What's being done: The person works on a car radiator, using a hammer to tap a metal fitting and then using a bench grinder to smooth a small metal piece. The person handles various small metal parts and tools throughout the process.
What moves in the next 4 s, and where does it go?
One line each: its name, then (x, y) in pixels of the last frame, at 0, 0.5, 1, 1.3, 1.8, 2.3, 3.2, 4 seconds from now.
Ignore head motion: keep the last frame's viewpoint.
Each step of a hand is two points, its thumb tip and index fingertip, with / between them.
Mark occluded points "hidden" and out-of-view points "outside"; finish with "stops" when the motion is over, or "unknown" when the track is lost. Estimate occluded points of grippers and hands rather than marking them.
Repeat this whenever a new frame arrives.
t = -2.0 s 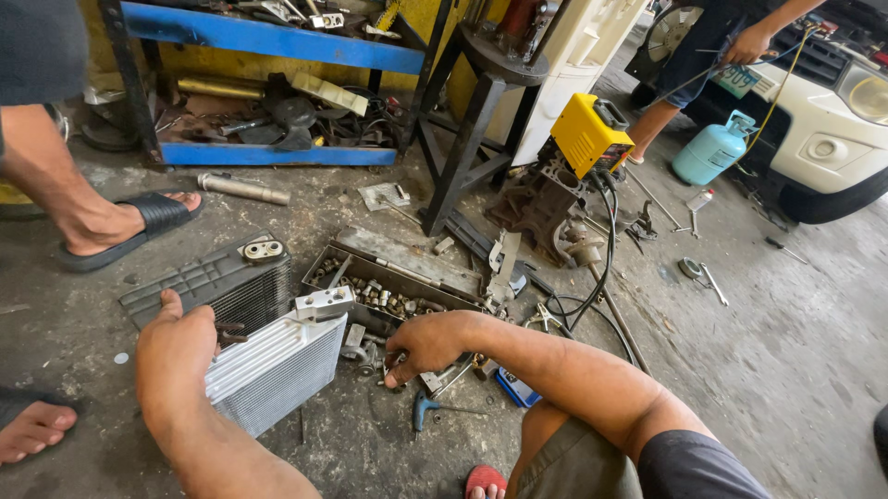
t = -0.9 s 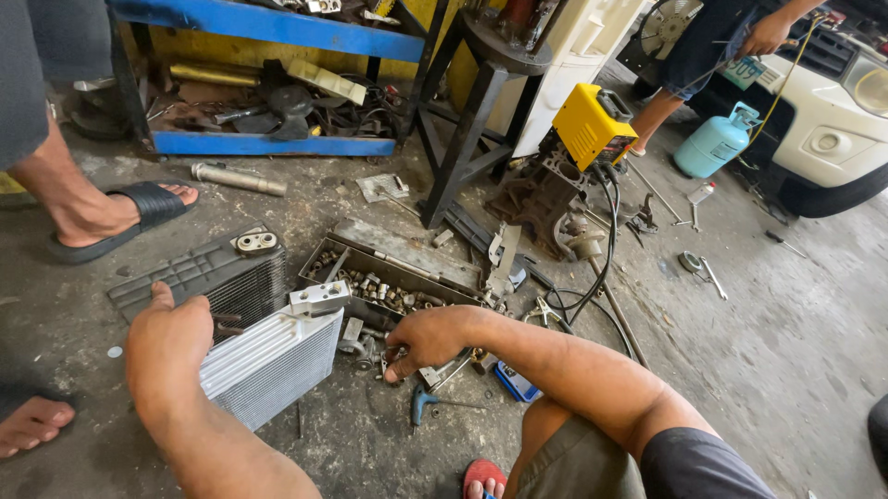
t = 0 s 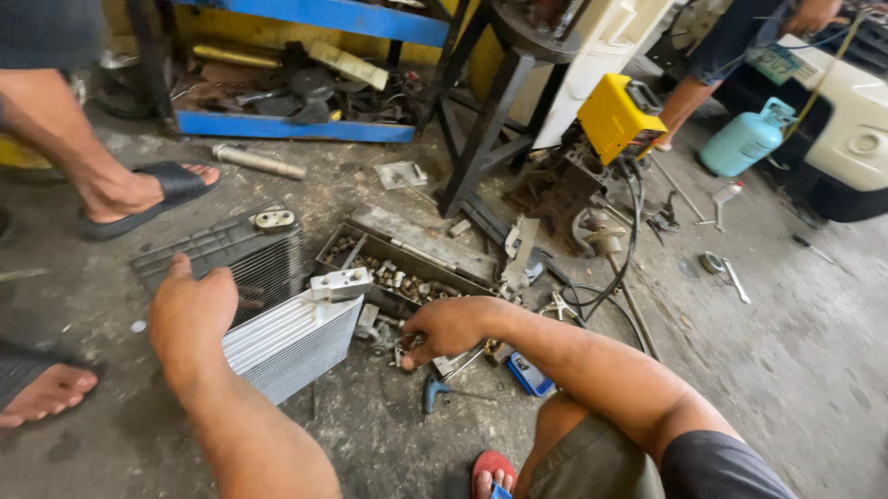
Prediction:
dark grey evaporator core: (225, 252) (225, 252) (225, 252) (235, 262) (264, 282) (259, 282) (242, 290) (242, 290)
dark forked metal plate: (250, 298) hidden hidden hidden hidden (248, 310) (415, 257) (418, 259)
small oval silver plate with holes: hidden hidden hidden hidden hidden hidden (397, 289) (364, 241)
left hand: (215, 276)/(177, 254) (205, 268)/(173, 254) (193, 272)/(162, 262) (208, 266)/(184, 263) (206, 286)/(204, 309) (207, 287)/(211, 297) (375, 236)/(399, 256) (329, 230)/(353, 227)
right hand: (404, 368)/(409, 351) (406, 364)/(410, 345) (400, 369)/(402, 349) (405, 362)/(408, 346) (382, 384)/(370, 353) (374, 374)/(362, 338) (435, 271)/(436, 273) (435, 265)/(436, 277)

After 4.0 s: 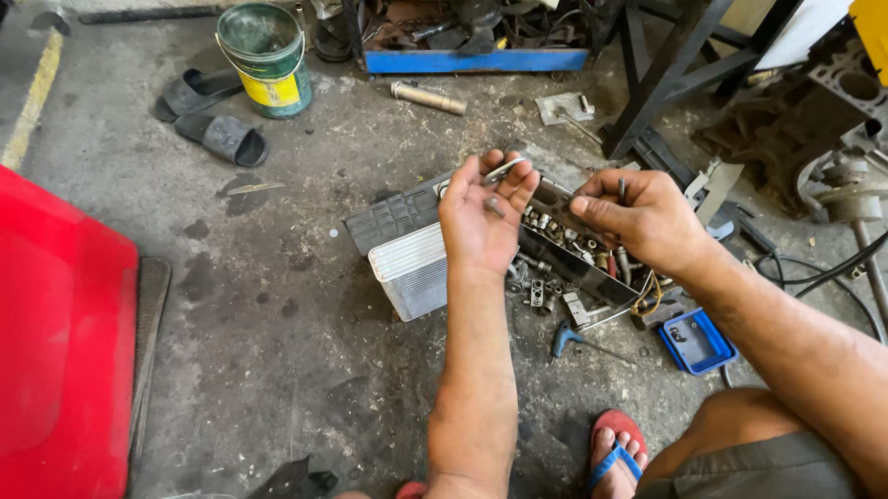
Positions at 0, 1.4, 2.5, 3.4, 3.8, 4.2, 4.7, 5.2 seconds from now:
dark forked metal plate: (558, 195) (564, 196) (451, 274) (496, 289) (533, 306) (567, 297) (587, 316) (590, 314)
small oval silver plate with holes: (499, 171) (382, 226) (180, 431) (251, 416) (450, 368) (485, 358) stops
thin dark metal pin: (622, 189) (622, 183) (495, 241) hidden hidden hidden hidden hidden
left hand: (472, 160)/(496, 158) (358, 189)/(368, 170) (250, 384)/(245, 391) (258, 410)/(248, 414) (449, 361)/(442, 362) (552, 302)/(555, 294) (487, 198)/(482, 180) (479, 214)/(477, 198)
right hand: (576, 204)/(576, 218) (579, 194)/(578, 204) (469, 274)/(477, 275) (505, 282)/(507, 280) (537, 299)/(546, 293) (576, 307)/(581, 299) (589, 303)/(601, 303) (584, 303)/(597, 301)

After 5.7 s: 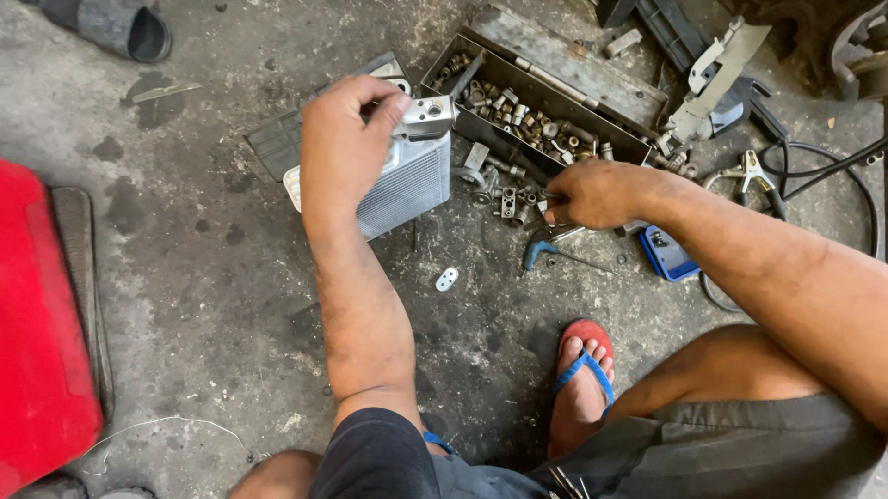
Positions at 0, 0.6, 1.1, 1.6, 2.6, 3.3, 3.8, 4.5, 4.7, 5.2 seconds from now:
aluminium expansion valve block: (427, 114) (427, 113) (428, 115) (426, 115) (425, 115) (425, 114) (425, 111) (414, 119) (414, 124) (435, 137)
dark forked metal plate: (544, 230) (523, 236) (496, 279) stops
left hand: (407, 100)/(398, 92) (401, 97)/(392, 104) (406, 111)/(394, 102) (399, 98)/(388, 101) (397, 92)/(396, 102) (397, 90)/(402, 102) (396, 88)/(395, 120) (391, 107)/(392, 128) (391, 114)/(394, 131) (418, 126)/(411, 132)
right hand: (547, 219)/(561, 215) (548, 216)/(557, 213) (579, 215)/(568, 221) (564, 215)/(550, 221) (573, 221)/(563, 217) (571, 218)/(561, 213) (461, 117)/(483, 110) (430, 117)/(439, 118) (431, 121)/(444, 114) (518, 52)/(512, 75)

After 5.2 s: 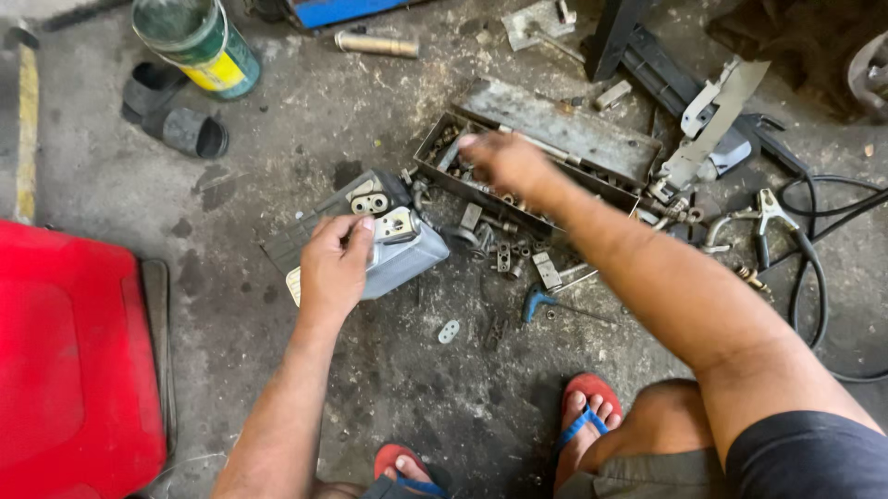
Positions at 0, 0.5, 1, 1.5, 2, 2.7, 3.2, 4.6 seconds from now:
aluminium expansion valve block: (393, 225) (379, 225) (381, 227) (393, 247) (403, 246) (410, 249) (408, 251) (405, 255)
left hand: (369, 222)/(370, 224) (357, 235)/(357, 236) (364, 241)/(363, 238) (357, 233)/(357, 231) (357, 236)/(354, 221) (385, 247)/(391, 241) (389, 240)/(383, 247) (381, 254)/(388, 253)
right hand: (466, 143)/(475, 156) (574, 183)/(578, 183) (379, 215)/(379, 190) (411, 267)/(412, 224) (415, 267)/(422, 240) (416, 267)/(418, 239) (414, 270)/(420, 244) (417, 268)/(411, 238)

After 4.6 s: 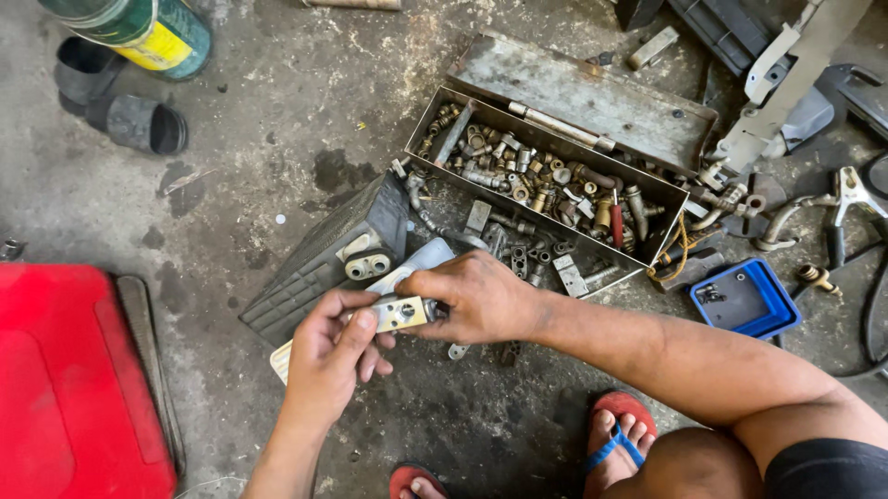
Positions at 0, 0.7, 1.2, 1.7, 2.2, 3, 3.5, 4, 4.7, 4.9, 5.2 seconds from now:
aluminium expansion valve block: (398, 313) (399, 306) (388, 287) stops
left hand: (368, 313)/(378, 304) (372, 303)/(380, 302) (355, 287)/(367, 289) stops
right hand: (415, 333)/(404, 298) (525, 219)/(556, 201) (539, 226)/(571, 214) (556, 199)/(570, 203) (556, 198)/(571, 203) (556, 204)/(571, 194) stops

